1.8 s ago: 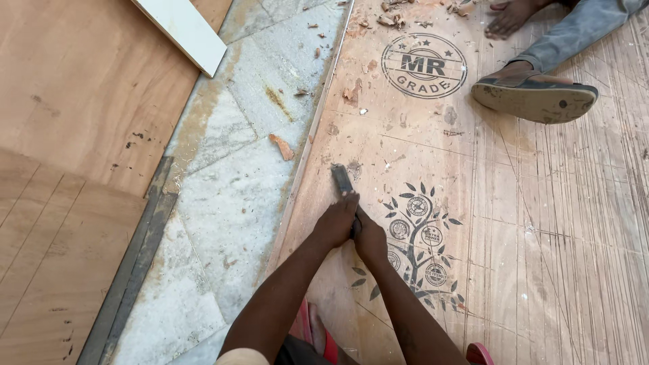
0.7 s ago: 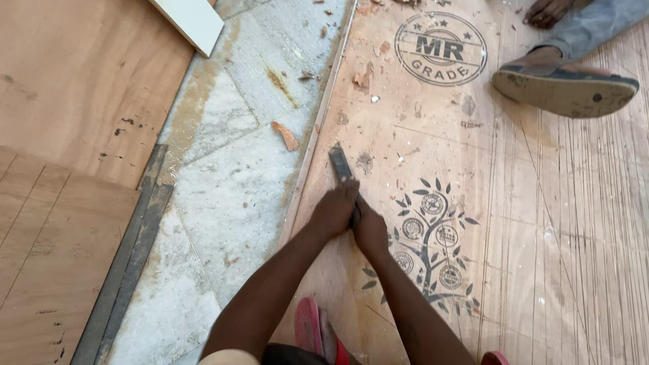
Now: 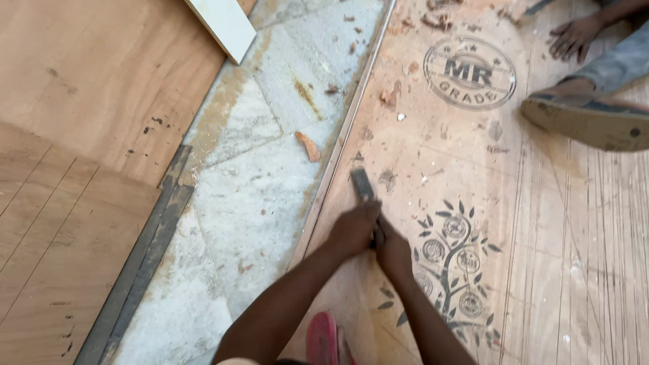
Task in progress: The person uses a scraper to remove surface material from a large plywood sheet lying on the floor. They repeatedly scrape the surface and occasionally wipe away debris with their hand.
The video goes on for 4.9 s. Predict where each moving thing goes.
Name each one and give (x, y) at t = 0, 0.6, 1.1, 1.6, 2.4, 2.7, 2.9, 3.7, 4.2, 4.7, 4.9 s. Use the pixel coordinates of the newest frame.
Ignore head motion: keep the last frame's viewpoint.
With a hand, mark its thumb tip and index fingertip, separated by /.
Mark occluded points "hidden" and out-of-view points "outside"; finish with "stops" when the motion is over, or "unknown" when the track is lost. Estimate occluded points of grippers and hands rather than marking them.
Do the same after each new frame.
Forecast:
metal chisel scraper with blue-black handle: (367, 198) (369, 181) (367, 175) (361, 176) (345, 265) (373, 225) (372, 233) (375, 237) (375, 244) (379, 231) (378, 218)
left hand: (375, 224)/(381, 198) (373, 226)/(376, 192) (372, 214)/(376, 182) (370, 197)/(373, 177) (354, 303)/(362, 275) (377, 258)/(381, 238) (376, 272)/(383, 251) (377, 268)/(385, 252) (377, 266)/(387, 250) (374, 267)/(388, 243) (374, 263)/(386, 242)
right hand: (375, 223)/(377, 208) (380, 213)/(381, 201) (378, 205)/(378, 190) (374, 210)/(373, 197) (363, 314)/(366, 306) (382, 268)/(385, 253) (385, 281)/(388, 264) (385, 278)/(388, 264) (385, 274)/(389, 258) (385, 262)/(390, 249) (384, 261)/(384, 250)

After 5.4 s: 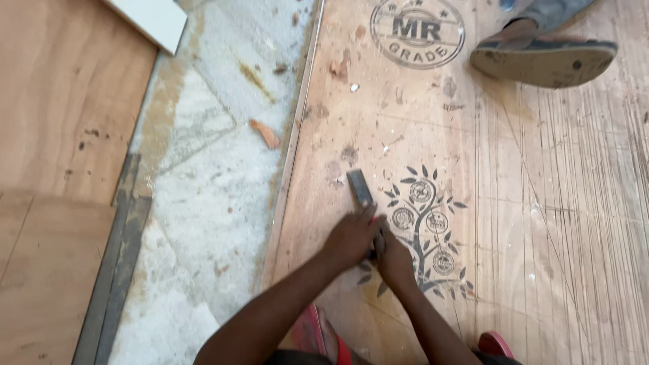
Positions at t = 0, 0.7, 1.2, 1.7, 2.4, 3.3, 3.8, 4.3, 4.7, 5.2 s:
metal chisel scraper with blue-black handle: (365, 201) (370, 199) (365, 186) (364, 189) (363, 177) (362, 183) (365, 181) (366, 170) (363, 170) (361, 189)
left hand: (366, 232)/(380, 207) (376, 218)/(386, 202) (373, 232)/(383, 205) (371, 226)/(382, 203) (375, 221)/(383, 192) (371, 223)/(381, 193) (377, 214)/(388, 187) (373, 227)/(381, 195) (372, 225)/(378, 192) (372, 215)/(380, 192)
right hand: (374, 225)/(378, 210) (384, 219)/(382, 211) (380, 224)/(383, 214) (380, 224)/(381, 212) (368, 229)/(378, 204) (373, 213)/(377, 202) (378, 208)/(379, 203) (371, 219)/(381, 202) stops

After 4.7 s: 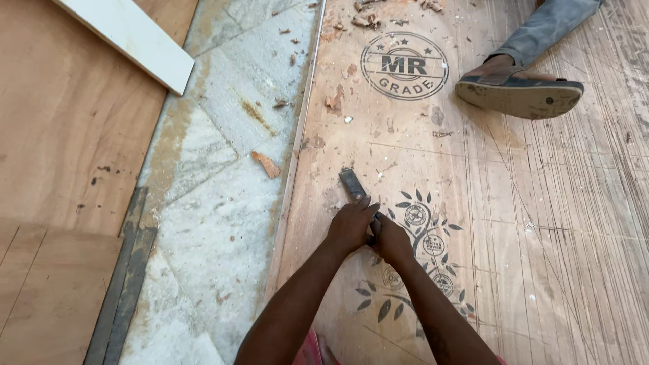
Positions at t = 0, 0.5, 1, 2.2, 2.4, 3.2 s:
metal chisel scraper with blue-black handle: (359, 195) (357, 213) (358, 204) (361, 197) (363, 217) (359, 201)
left hand: (370, 249)/(374, 215) (369, 239)/(376, 216) (368, 237)/(378, 214) (372, 254)/(376, 218) (377, 250)/(384, 216) (366, 230)/(378, 208)

